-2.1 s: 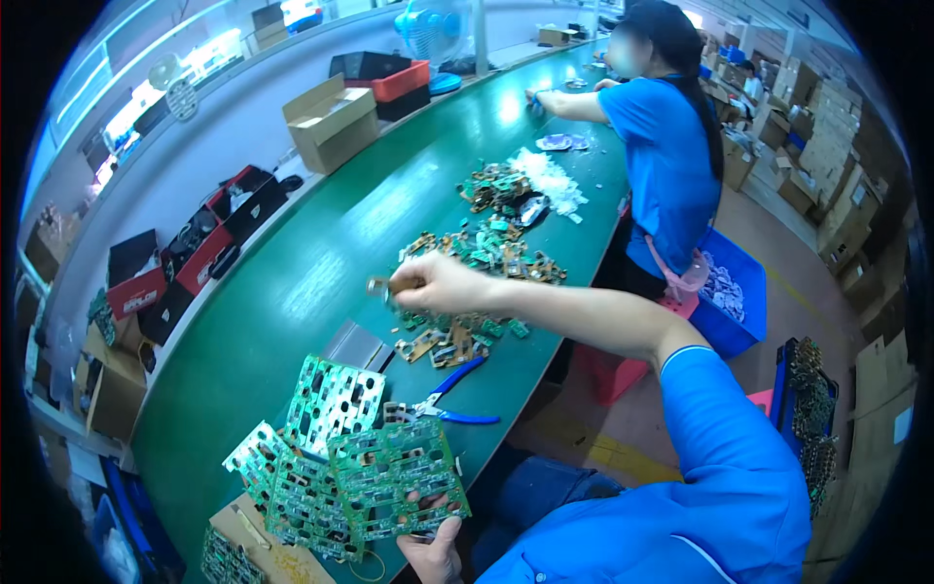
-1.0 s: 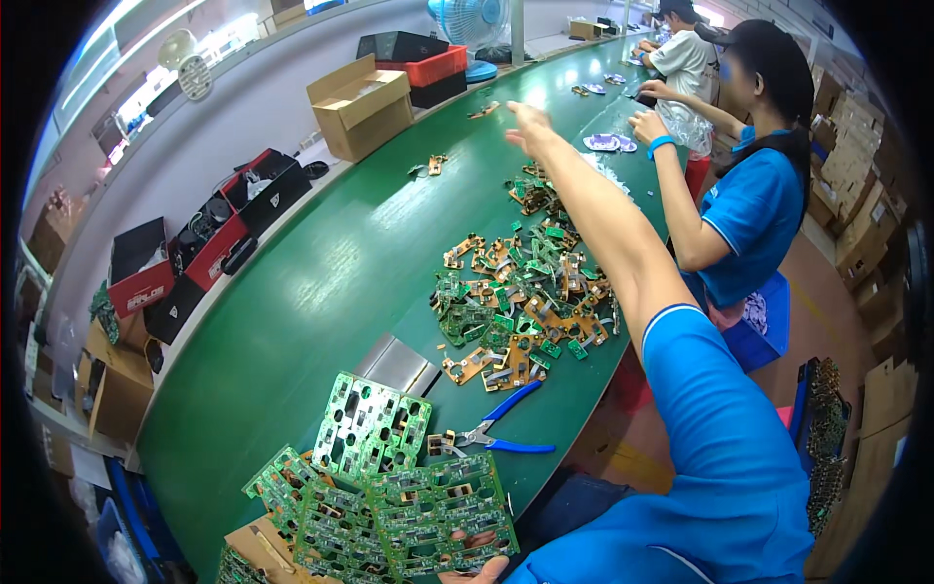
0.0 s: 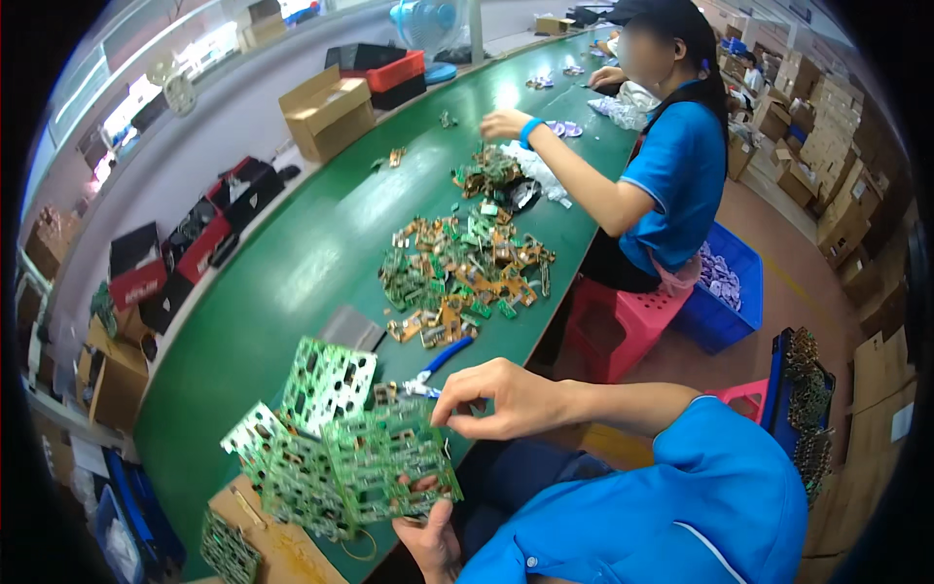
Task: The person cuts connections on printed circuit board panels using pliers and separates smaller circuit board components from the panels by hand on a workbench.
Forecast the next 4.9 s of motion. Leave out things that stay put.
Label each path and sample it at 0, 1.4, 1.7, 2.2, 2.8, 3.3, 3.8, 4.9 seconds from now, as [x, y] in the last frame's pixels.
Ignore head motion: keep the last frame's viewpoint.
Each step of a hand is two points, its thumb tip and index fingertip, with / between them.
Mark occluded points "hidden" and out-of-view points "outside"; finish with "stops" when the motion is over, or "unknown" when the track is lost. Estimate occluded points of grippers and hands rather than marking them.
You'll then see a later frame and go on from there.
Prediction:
green circuit board panel: [391, 464] [480, 471] [487, 471] [470, 463] [456, 455] [453, 451] [447, 455] [441, 464]
bunch of small circuit boards with ribbon cables: hidden hidden [431, 329] [416, 284] [287, 153] [219, 264] [226, 350] [184, 404]
left hand: [448, 503]/[402, 473] [528, 521]/[472, 474] [518, 531]/[463, 481] [501, 526]/[446, 476] [489, 515]/[437, 469] [488, 511]/[435, 466] [485, 513]/[431, 467] [485, 521]/[424, 474]
right hand: [460, 414]/[445, 411] [489, 464]/[471, 462] [462, 338]/[441, 322] [438, 268]/[425, 260] [287, 141]/[292, 142] [214, 249]/[219, 253] [205, 344]/[213, 351] [183, 410]/[191, 405]

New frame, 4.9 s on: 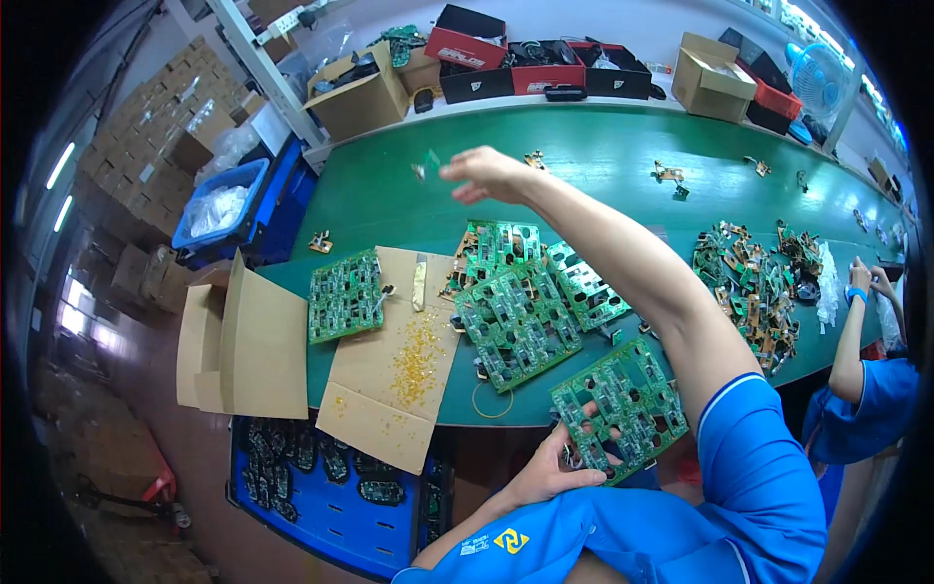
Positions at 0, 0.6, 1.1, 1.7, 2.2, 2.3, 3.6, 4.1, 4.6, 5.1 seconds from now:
green circuit board panel: [620, 410] [624, 408] [664, 471] [658, 475] [653, 472] stops
bunch of small circuit boards with ribbon cables: [428, 168] [446, 192] stops
left hand: [598, 480]/[596, 404] [597, 481]/[602, 401] [629, 529]/[648, 456] [637, 522]/[652, 465] [636, 508]/[646, 465] [636, 508]/[644, 465] [633, 513]/[641, 463] stops
right hand: [443, 171]/[446, 174] [673, 389]/[667, 382] [687, 471]/[686, 458] [673, 470]/[676, 465] [666, 467]/[670, 464] stops

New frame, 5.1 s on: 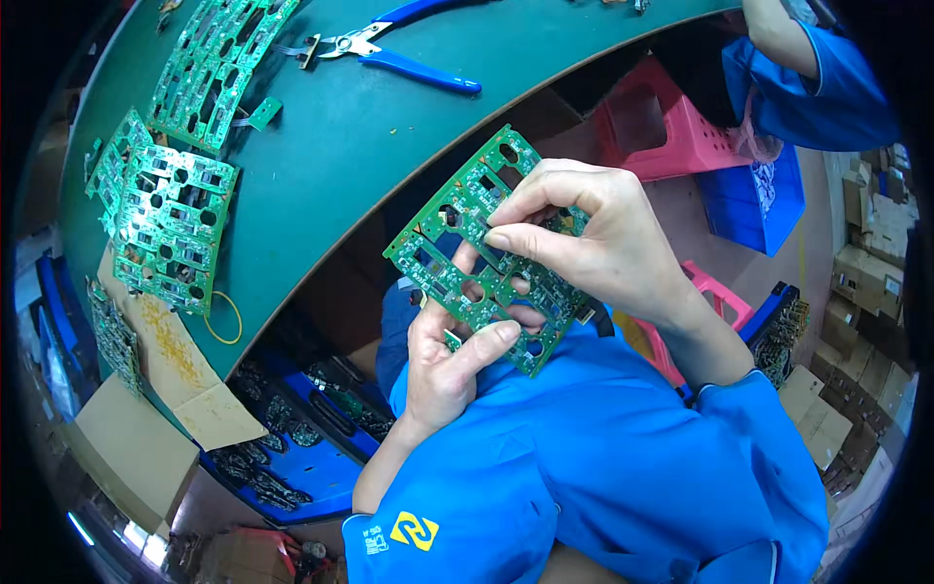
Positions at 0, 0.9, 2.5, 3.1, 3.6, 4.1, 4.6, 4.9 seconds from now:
left hand: [511, 333]/[477, 243] [506, 329]/[474, 238] [512, 334]/[471, 240] [510, 332]/[472, 239] [509, 335]/[470, 239] [509, 331]/[468, 237] [510, 339]/[473, 243] [485, 341]/[468, 238]
right hand: [509, 239]/[507, 230] [508, 235]/[506, 226] [507, 238]/[502, 227] [508, 234]/[503, 227] [513, 237]/[504, 226] [519, 241]/[502, 230] [543, 228]/[534, 220] [658, 158]/[652, 145]

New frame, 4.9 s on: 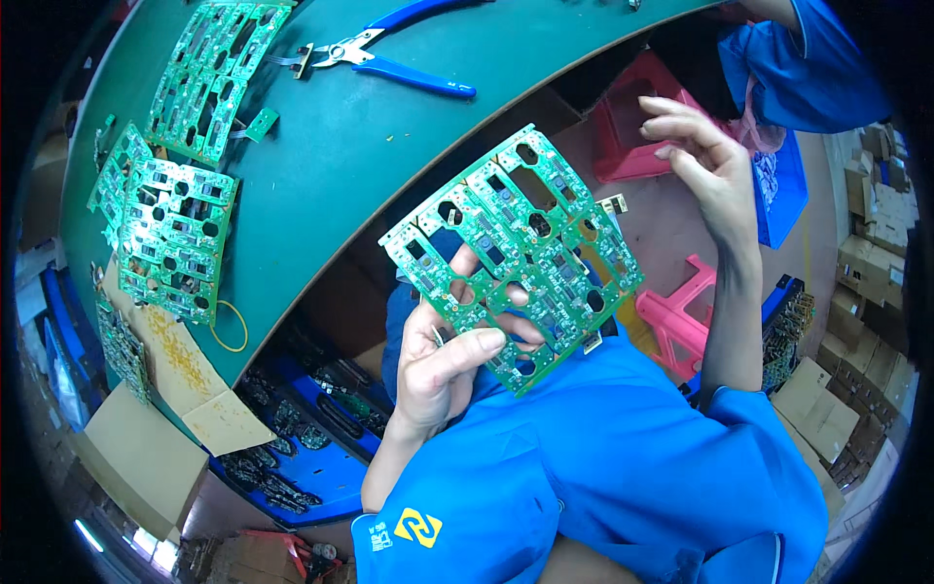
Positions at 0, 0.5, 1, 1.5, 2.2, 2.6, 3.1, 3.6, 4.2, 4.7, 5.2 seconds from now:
green circuit board panel: [512, 258] [519, 263] [512, 256] [516, 258] [506, 253] [439, 265] [392, 280] stops
blue-handled cutting pliers: [368, 53] [368, 53] [368, 53] [368, 53] [368, 53] [368, 53] [422, 32] [448, 196] [456, 203] [455, 202] [441, 202]
left hand: [491, 345]/[473, 242] [478, 347]/[473, 242] [475, 348]/[469, 241] [482, 362]/[472, 249] [468, 351]/[462, 242] [428, 381]/[388, 271] [402, 373]/[369, 277] [408, 364]/[371, 275] [423, 361]/[380, 277] stops
right hand: [662, 156]/[656, 143] [667, 177]/[670, 182] [651, 195]/[649, 191] [648, 185]/[638, 178] [609, 134]/[600, 106] [497, 66]/[442, 6] [518, 48]/outside [544, 212]/[456, 136] [564, 227]/[464, 145] [580, 226]/[487, 145] [573, 226]/[505, 169]

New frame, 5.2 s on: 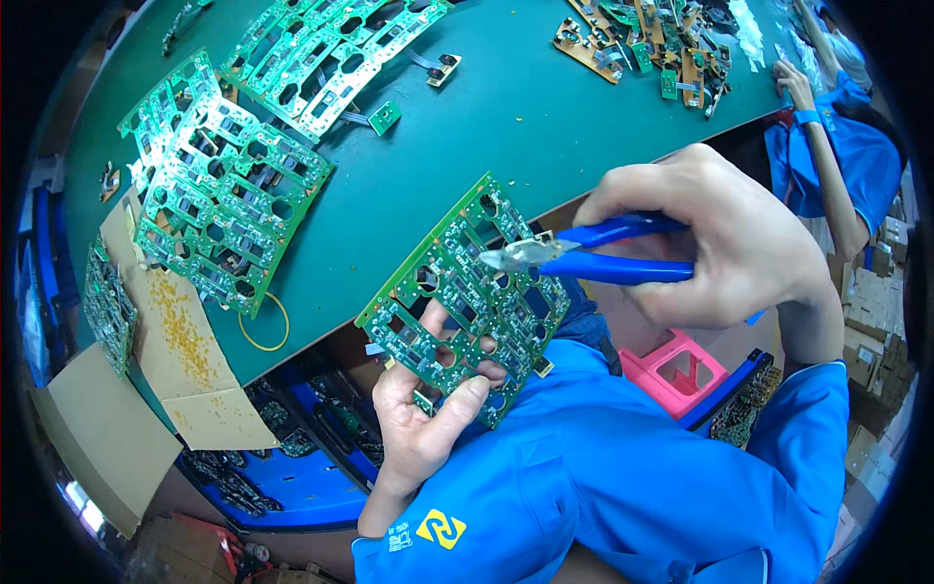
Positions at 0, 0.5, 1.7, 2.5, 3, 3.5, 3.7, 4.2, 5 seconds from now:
green circuit board panel: [467, 301] [475, 301] [460, 168] [460, 168] [460, 168] [460, 168] [460, 168] [464, 185] [539, 333]
blue-handled cutting pliers: [563, 254] [573, 254] [562, 336] [460, 376] [631, 182] [579, 84] stops
left hand: [482, 388]/[444, 298] [475, 389]/[441, 296] [449, 365]/[448, 327] [345, 333]/[357, 339] [372, 340]/[377, 333] [345, 337]/[391, 302] [339, 336]/[405, 295] [403, 335]/[377, 289] [482, 351]/[470, 286]
right hand: [652, 294]/[608, 238] [654, 303]/[607, 245] [611, 359]/[593, 296] [510, 398]/[468, 348] [624, 242]/[647, 165] [592, 117]/[616, 62] [577, 127]/[584, 76] [524, 157]/[506, 101] [524, 280]/[495, 229]

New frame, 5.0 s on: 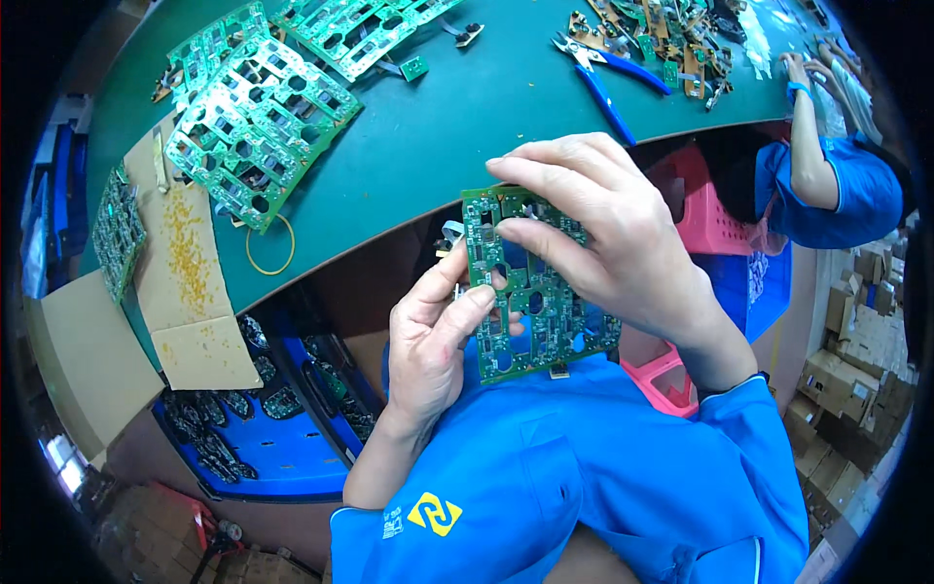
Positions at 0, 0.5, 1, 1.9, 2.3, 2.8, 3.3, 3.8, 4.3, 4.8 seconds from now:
green circuit board panel: [540, 282] [550, 293] [553, 292] [558, 293] [558, 294] [559, 293] [560, 294] [561, 293] [556, 288] [522, 266]
left hand: [481, 297]/[475, 237] [498, 300]/[492, 243] [503, 302]/[500, 242] [509, 295]/[504, 241] [510, 293]/[504, 237] [512, 295]/[505, 240] [510, 299]/[506, 242] [511, 299]/[505, 243] [506, 291]/[496, 232] [448, 272]/[456, 217]
right hand: [528, 222]/[504, 165] [523, 244]/[509, 206] [524, 244]/[515, 203] [527, 238]/[520, 204] [528, 238]/[523, 204] [529, 238]/[523, 204] [533, 240]/[526, 207] [540, 239]/[525, 205] [567, 221]/[544, 194] [656, 192]/[660, 151]

